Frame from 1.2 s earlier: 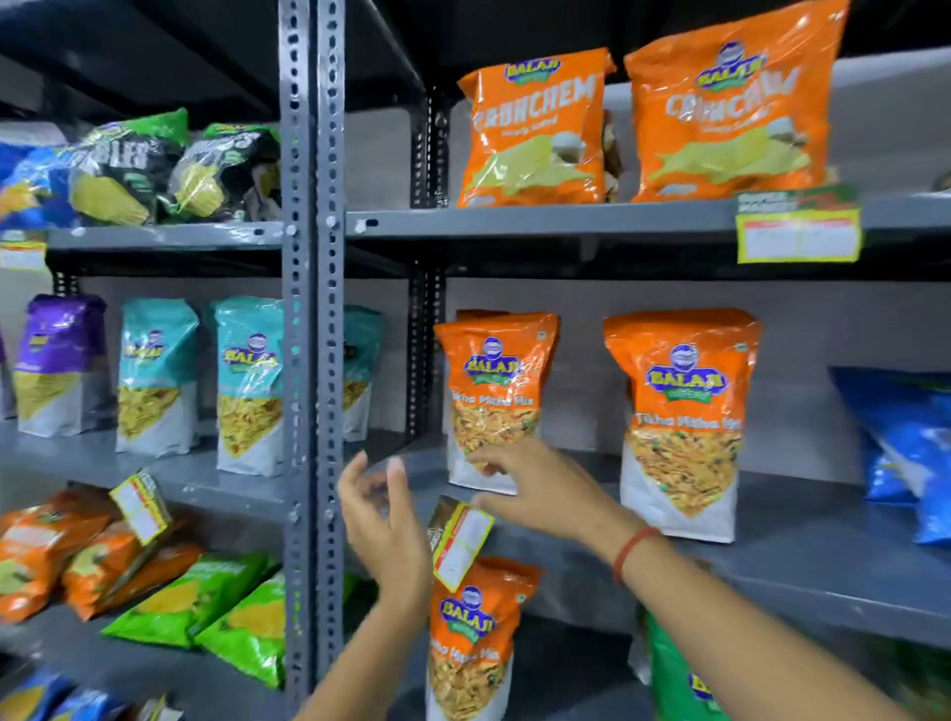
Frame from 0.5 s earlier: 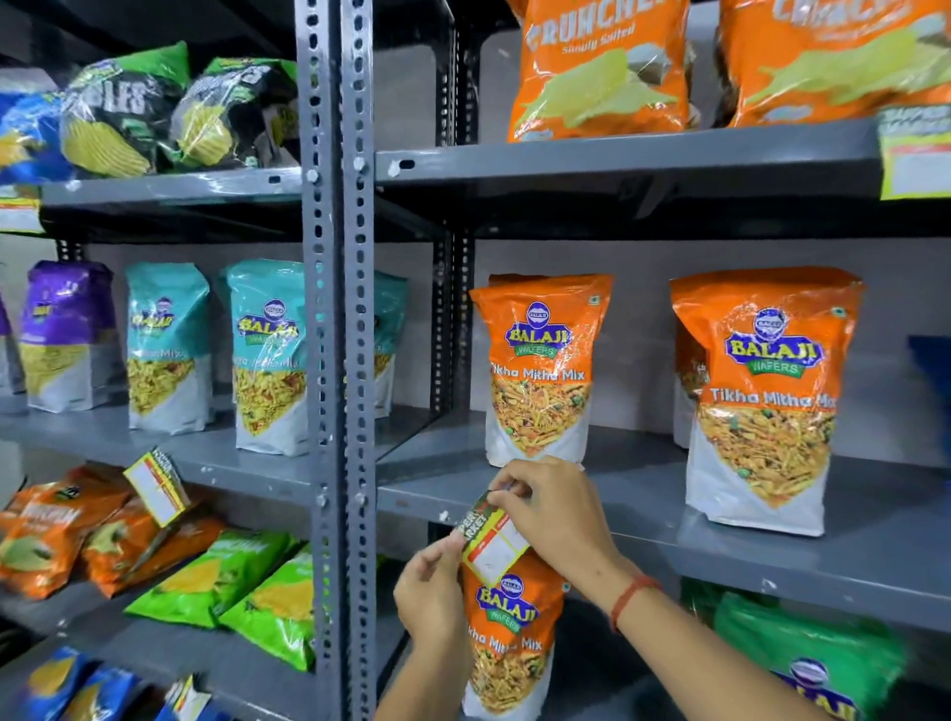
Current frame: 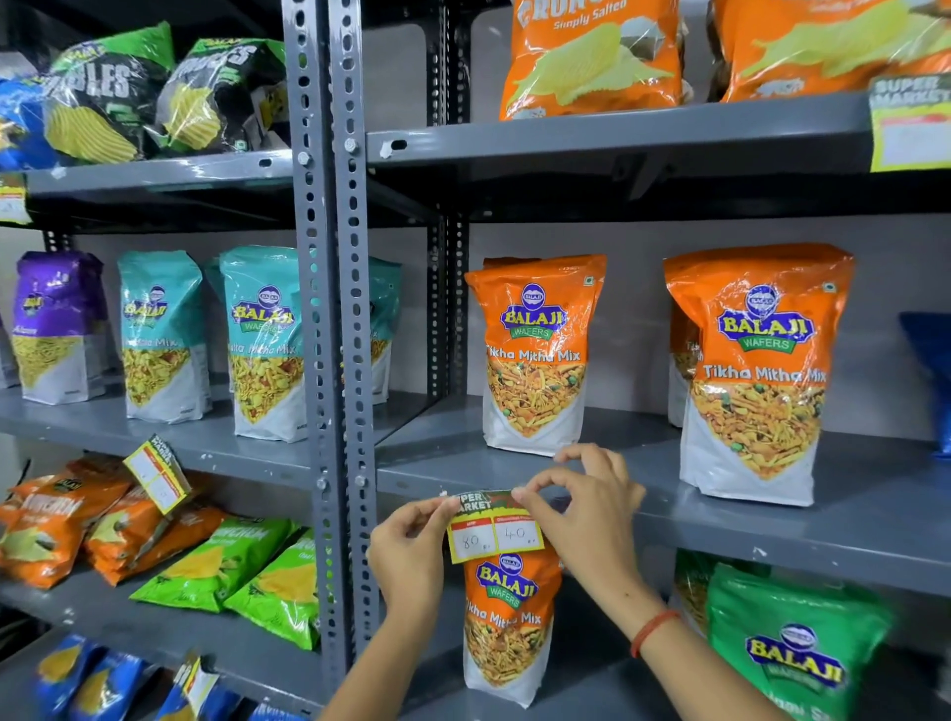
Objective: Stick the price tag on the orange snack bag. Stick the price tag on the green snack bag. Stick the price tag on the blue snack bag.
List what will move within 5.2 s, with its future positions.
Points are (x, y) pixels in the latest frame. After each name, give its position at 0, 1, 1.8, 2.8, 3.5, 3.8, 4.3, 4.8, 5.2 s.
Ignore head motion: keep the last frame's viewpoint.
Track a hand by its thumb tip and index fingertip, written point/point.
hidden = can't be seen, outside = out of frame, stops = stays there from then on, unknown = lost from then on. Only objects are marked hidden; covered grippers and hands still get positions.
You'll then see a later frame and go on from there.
left hand: (453, 502)/(451, 505) (470, 482)/(427, 482) outside outside outside outside outside outside outside
right hand: (515, 487)/(530, 495) (533, 496)/(561, 487) outside outside outside outside outside outside outside

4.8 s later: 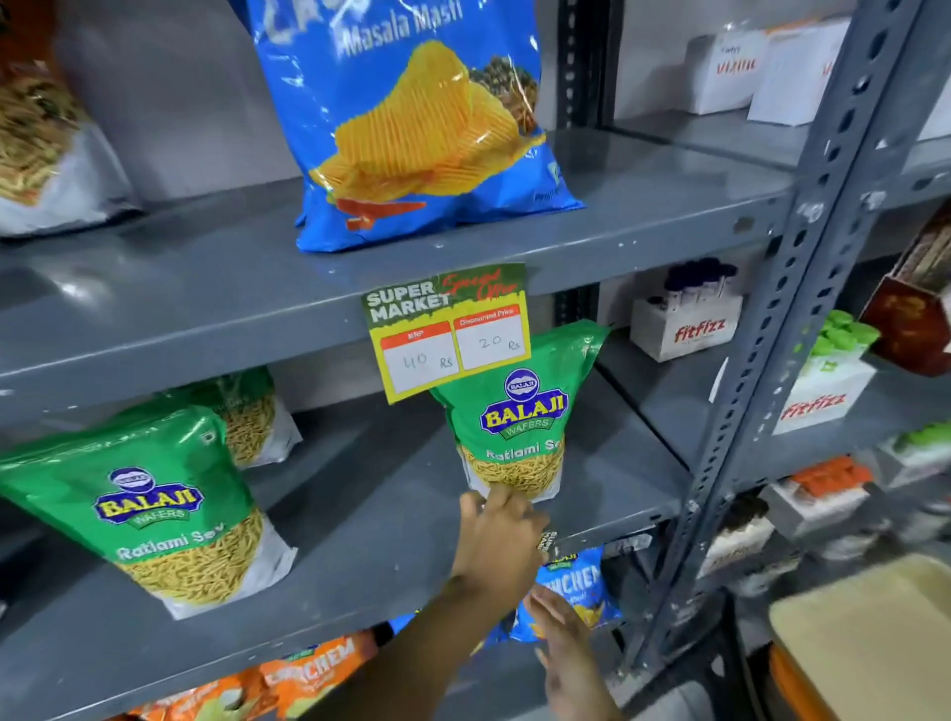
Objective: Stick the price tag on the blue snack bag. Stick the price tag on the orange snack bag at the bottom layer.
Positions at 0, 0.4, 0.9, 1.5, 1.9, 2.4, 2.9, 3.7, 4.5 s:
yellow and green price tag: (545, 546) (546, 559) (545, 601) (532, 578) (526, 578) hidden hidden hidden hidden
left hand: (538, 559)/(532, 539) (537, 537)/(536, 542) (522, 596)/(514, 616) (504, 566)/(495, 581) (484, 570)/(467, 603) outside outside outside outside
right hand: (518, 606)/(524, 596) (531, 596)/(537, 602) (563, 583)/(571, 576) (559, 561)/(563, 562) (557, 551)/(589, 548) (145, 680)/(165, 637) outside outside outside

